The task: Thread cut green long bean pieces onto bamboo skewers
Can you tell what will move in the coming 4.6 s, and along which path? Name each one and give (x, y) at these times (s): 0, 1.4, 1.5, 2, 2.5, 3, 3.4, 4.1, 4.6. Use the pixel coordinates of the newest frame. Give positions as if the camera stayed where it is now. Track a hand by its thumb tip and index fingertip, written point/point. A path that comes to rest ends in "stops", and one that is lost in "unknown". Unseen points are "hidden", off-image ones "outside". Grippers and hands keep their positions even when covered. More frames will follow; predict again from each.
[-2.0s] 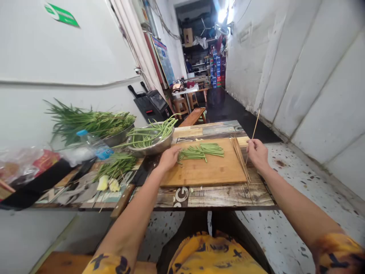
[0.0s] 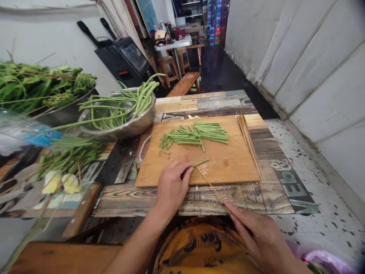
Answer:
bamboo skewer: (213, 188) (215, 190) (215, 189) (215, 193) (215, 192) (214, 192) (214, 192) (211, 189) (207, 175)
cut green bean piece: (197, 164) (197, 166) (197, 166) (197, 169) (196, 168) (196, 168) (197, 169) (198, 169) (207, 177)
left hand: (192, 168)/(195, 166) (193, 169)/(196, 169) (193, 169)/(196, 169) (193, 170)/(196, 171) (193, 170)/(196, 171) (193, 170)/(196, 171) (193, 170)/(196, 172) (195, 172)/(198, 174) (180, 149)/(183, 146)
right hand: (238, 219)/(224, 202) (240, 223)/(225, 204) (240, 224)/(226, 203) (242, 228)/(228, 206) (241, 226)/(225, 206) (241, 227)/(225, 206) (239, 226)/(224, 205) (228, 213)/(214, 198) (224, 200)/(214, 184)

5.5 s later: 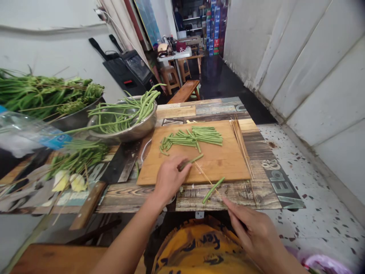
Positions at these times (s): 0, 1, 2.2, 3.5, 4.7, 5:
bamboo skewer: (212, 184) (210, 186) (207, 186) (192, 163) (203, 181) (202, 181)
cut green bean piece: (213, 190) (212, 192) (209, 191) (193, 165) (207, 186) (205, 185)
cut green bean piece: (193, 161) (193, 162) (193, 162) (191, 163) (205, 183) (204, 183)
left hand: (189, 164)/(190, 161) (190, 164)/(193, 165) (189, 165)/(192, 167) (176, 158)/(182, 156) (184, 160)/(186, 161) (183, 161)/(186, 162)
right hand: (235, 215)/(221, 198) (234, 216)/(219, 199) (227, 213)/(214, 199) (204, 178)/(198, 172) (225, 206)/(212, 193) (222, 205)/(211, 193)

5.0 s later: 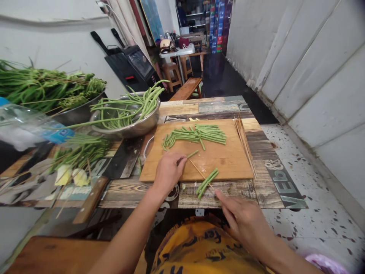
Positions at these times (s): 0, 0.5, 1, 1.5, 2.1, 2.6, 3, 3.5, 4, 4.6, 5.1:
bamboo skewer: (205, 180) (205, 180) (204, 179) (202, 177) (195, 168) (189, 159) (210, 167) (214, 167) (207, 176) stops
cut green bean piece: (208, 183) (207, 184) (206, 184) (205, 181) (196, 170) (191, 160) (212, 171) (217, 172) (210, 181) stops
cut green bean piece: (206, 181) (206, 181) (205, 181) (203, 178) (195, 168) (189, 158) (211, 169) (215, 169) (208, 178) stops
cut green bean piece: (189, 157) (189, 157) (189, 157) (188, 156) (188, 155) (188, 157) (209, 167) (214, 167) (207, 176) stops
left hand: (186, 159)/(188, 160) (185, 158)/(187, 160) (185, 158)/(188, 159) (186, 158)/(188, 160) (185, 158)/(188, 160) (180, 155)/(184, 156) (185, 142)/(188, 141) (187, 146)/(187, 147) (184, 156)/(186, 157) (188, 157)/(189, 159) (187, 158)/(189, 159)
right hand: (225, 204)/(213, 191) (224, 203)/(212, 192) (222, 202)/(211, 191) (221, 199)/(210, 188) (209, 187)/(201, 176) (203, 177)/(196, 168) (227, 189)/(218, 179) (232, 192)/(223, 180) (228, 200)/(216, 189) stops

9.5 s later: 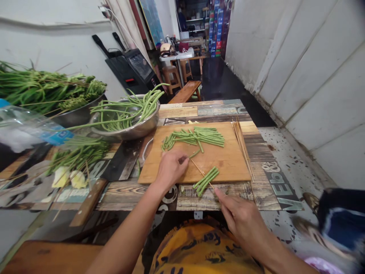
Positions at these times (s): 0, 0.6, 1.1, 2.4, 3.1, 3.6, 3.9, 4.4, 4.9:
bamboo skewer: (205, 177) (204, 176) (196, 165) (221, 171) (215, 179) (206, 177) stops
cut green bean piece: (208, 183) (206, 180) (199, 169) (225, 177) (217, 184) (209, 182) stops
cut green bean piece: (206, 180) (204, 178) (197, 166) (223, 175) (215, 182) (207, 180) stops
cut green bean piece: (205, 177) (203, 176) (195, 164) (222, 173) (214, 179) (205, 177) stops
cut green bean piece: (190, 157) (191, 157) (191, 156) (220, 171) (211, 177) (203, 175) stops
cut green bean piece: hidden hidden hidden hidden (183, 161) (189, 157) stops
left hand: (188, 159)/(189, 162) (188, 159)/(189, 162) (188, 159)/(189, 162) (197, 152)/(194, 154) (179, 167)/(179, 166) (185, 161)/(186, 160) (180, 157)/(182, 157) (185, 159)/(187, 160) (185, 159)/(188, 159)
right hand: (223, 202)/(213, 190) (221, 199)/(210, 188) (211, 183)/(203, 174) (241, 199)/(233, 185) (234, 204)/(224, 190) (225, 200)/(215, 189) stops

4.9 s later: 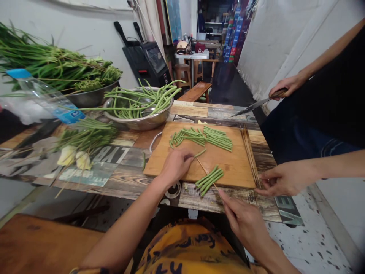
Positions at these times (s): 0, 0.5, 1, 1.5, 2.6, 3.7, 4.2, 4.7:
bamboo skewer: (209, 178) (209, 176) (205, 170) (199, 160) (233, 176) hidden hidden hidden
cut green bean piece: (212, 183) (211, 181) (206, 173) (201, 166) (236, 189) hidden hidden hidden
cut green bean piece: (210, 180) (209, 178) (205, 171) (200, 163) (235, 185) hidden hidden hidden
cut green bean piece: (209, 178) (208, 176) (204, 169) (199, 161) (233, 182) hidden hidden hidden
cut green bean piece: (208, 175) (206, 174) (202, 167) (198, 159) (232, 179) hidden hidden hidden
cut green bean piece: (196, 155) (197, 156) (196, 156) (197, 156) (231, 177) hidden hidden hidden
pile of cut green beans: (201, 137) (201, 137) (201, 137) (201, 137) (200, 138) (161, 144) stops
left hand: (192, 158)/(195, 158) (192, 158)/(195, 159) (193, 158)/(196, 161) (190, 156)/(195, 157) (224, 148)/(229, 139) (166, 134)/(169, 129) (166, 138)/(169, 134) (158, 134)/(161, 128)
right hand: (227, 204)/(217, 190) (225, 200)/(216, 188) (219, 189)/(210, 180) (212, 183)/(205, 172) (246, 217)/(245, 200) unknown

